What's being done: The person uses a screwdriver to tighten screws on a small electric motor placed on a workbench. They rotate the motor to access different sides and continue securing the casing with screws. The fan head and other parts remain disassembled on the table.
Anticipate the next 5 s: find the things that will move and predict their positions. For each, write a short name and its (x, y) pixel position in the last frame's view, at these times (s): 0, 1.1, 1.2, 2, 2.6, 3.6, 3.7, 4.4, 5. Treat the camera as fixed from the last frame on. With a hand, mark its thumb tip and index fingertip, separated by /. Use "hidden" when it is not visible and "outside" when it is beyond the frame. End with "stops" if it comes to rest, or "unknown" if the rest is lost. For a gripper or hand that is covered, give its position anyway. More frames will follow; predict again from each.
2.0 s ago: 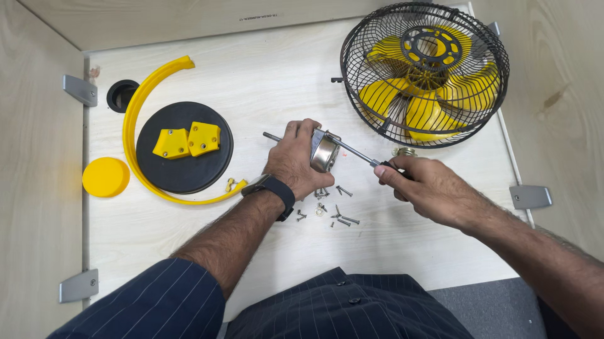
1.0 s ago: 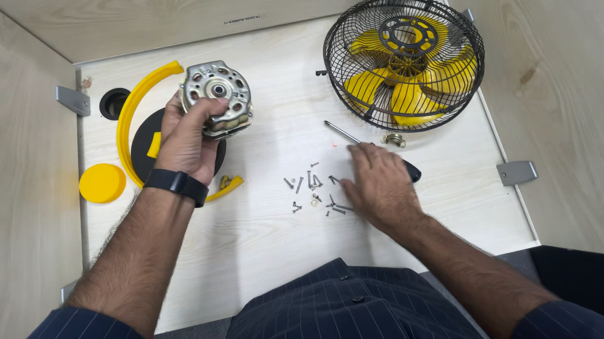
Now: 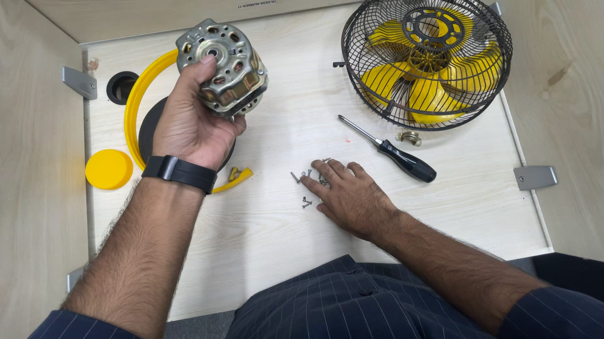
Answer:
small metal electric motor: (222, 69) (242, 108) (243, 108) (275, 125) (275, 127) (281, 132) (283, 135) (293, 153) (301, 150)
long silver screw: (309, 174) hidden hidden (298, 91) (297, 101) (303, 111) hidden hidden hidden
left hand: (209, 65)/(213, 55) (226, 100)/(232, 89) (226, 102)/(232, 93) (283, 150)/(246, 99) (279, 157)/(249, 99) (289, 174)/(259, 102) (294, 179)/(268, 100) (292, 180)/(304, 136) (306, 174)/(304, 143)
right hand: (319, 210)/(308, 179) (326, 192)/(306, 176) (326, 193)/(307, 181) (319, 96)/(310, 85) (311, 109)/(314, 106) (310, 124)/(303, 101) (304, 139)/(300, 111) (311, 166)/(315, 139) (323, 151)/(332, 140)

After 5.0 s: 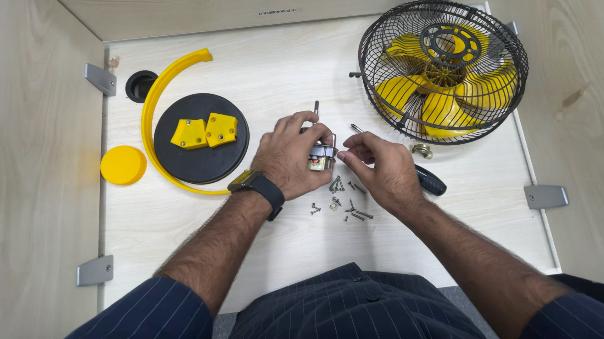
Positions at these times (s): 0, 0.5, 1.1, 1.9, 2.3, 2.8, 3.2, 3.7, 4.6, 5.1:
small metal electric motor: (320, 153) (322, 147) (306, 139) (303, 137) (302, 132) (304, 131) (313, 133) (316, 138) (314, 150) (320, 157)
small silver nut: (317, 181) (317, 181) (320, 171) (323, 158) (307, 151) (310, 148) hidden hidden hidden hidden
left hand: (324, 178)/(323, 147) (323, 167)/(329, 147) (294, 156)/(310, 141) (309, 161)/(299, 138) (308, 157)/(295, 136) (312, 155)/(296, 126) (316, 158)/(299, 109) (312, 164)/(313, 129) (313, 170)/(316, 139) (321, 167)/(319, 139)
right hand: (342, 156)/(350, 146) (360, 195)/(367, 185) (339, 200)/(321, 181) (337, 169)/(336, 164) (319, 150)/(327, 146) (322, 153)/(326, 145) (327, 148)/(329, 145) (318, 161)/(329, 151) (326, 161)/(329, 151) (331, 139)/(335, 141)

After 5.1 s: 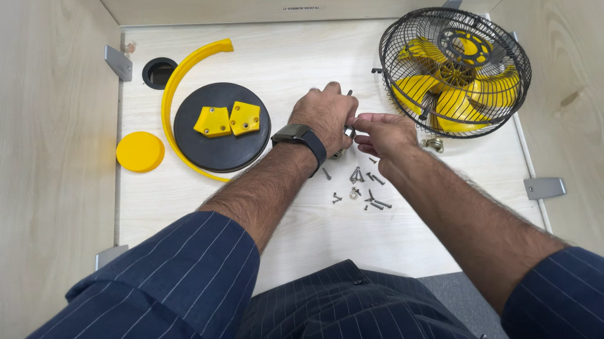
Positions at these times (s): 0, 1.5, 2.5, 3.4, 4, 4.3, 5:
small metal electric motor: (345, 137) (336, 127) stops
right hand: (355, 121)/(359, 123) (356, 119)/(364, 100) (354, 118)/(354, 122) (349, 121)/(356, 127) (348, 118)/(351, 126) stops

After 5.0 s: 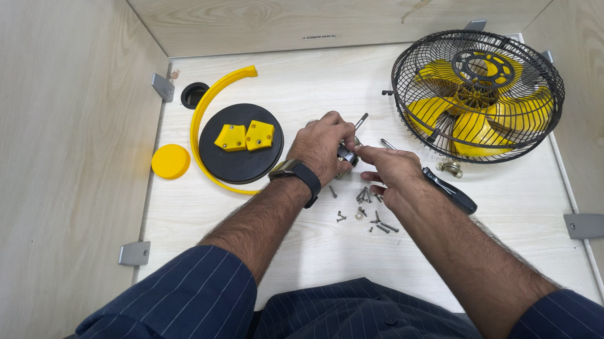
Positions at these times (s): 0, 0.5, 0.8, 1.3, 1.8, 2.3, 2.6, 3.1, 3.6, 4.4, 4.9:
right hand: (359, 153)/(362, 160) (364, 152)/(368, 152) (362, 153)/(370, 152) (357, 153)/(363, 159) (356, 151)/(362, 156) (359, 151)/(362, 158) (355, 146)/(360, 159) (354, 140)/(355, 160) (360, 143)/(359, 160) (405, 116)/(362, 145) (415, 126)/(361, 150)

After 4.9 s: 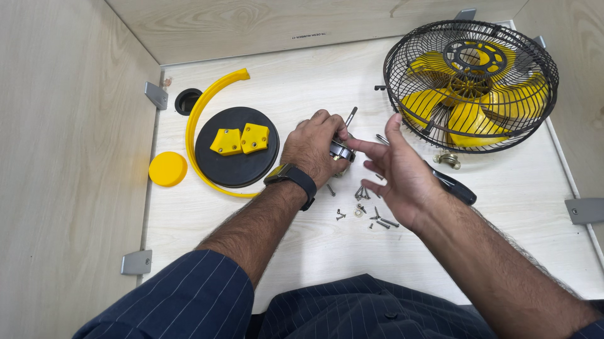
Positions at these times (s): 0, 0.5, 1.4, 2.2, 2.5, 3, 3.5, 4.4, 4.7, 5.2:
small metal electric motor: (341, 150) (343, 151) (344, 161) (338, 158) (339, 159) (342, 163) stops
black-handled screwdriver: (435, 173) (435, 173) (427, 168) (414, 161) (409, 157) (409, 156) (409, 163) (411, 169) (414, 162) (414, 160)
left hand: (346, 168)/(340, 141) (361, 159)/(343, 141) (350, 143)/(334, 138) (334, 140)/(331, 134) (334, 141)/(331, 135) (341, 144)/(339, 140) (341, 145)/(338, 142) (338, 140)/(339, 136) (338, 142)/(339, 137) (340, 145)/(331, 130)
right hand: (404, 121)/(353, 148) (360, 168)/(371, 158) (426, 177)/(429, 157) (414, 168)/(405, 158) (408, 165)/(399, 153) (410, 168)/(402, 152) (411, 178)/(402, 157) (408, 181)/(403, 161) (421, 178)/(418, 151) (423, 180)/(425, 154)

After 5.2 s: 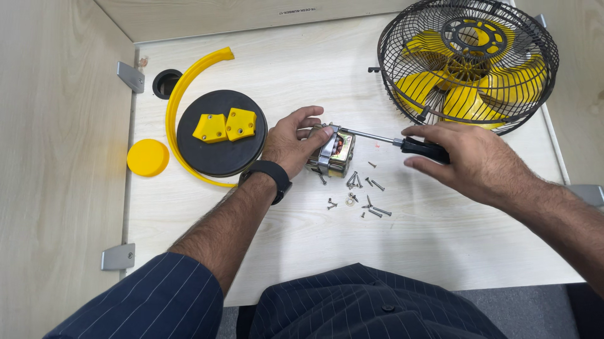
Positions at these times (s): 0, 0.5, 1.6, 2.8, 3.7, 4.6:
black-handled screwdriver: (405, 144) (405, 142) (403, 141) (406, 139) (406, 137) (406, 129)
left hand: (330, 129)/(321, 114) (331, 132)/(327, 125) stops
right hand: (415, 165)/(418, 138) (421, 155)/(423, 144) (415, 166)/(427, 140) (427, 157)/(440, 148) (419, 170)/(422, 131) (431, 128)/(437, 127)

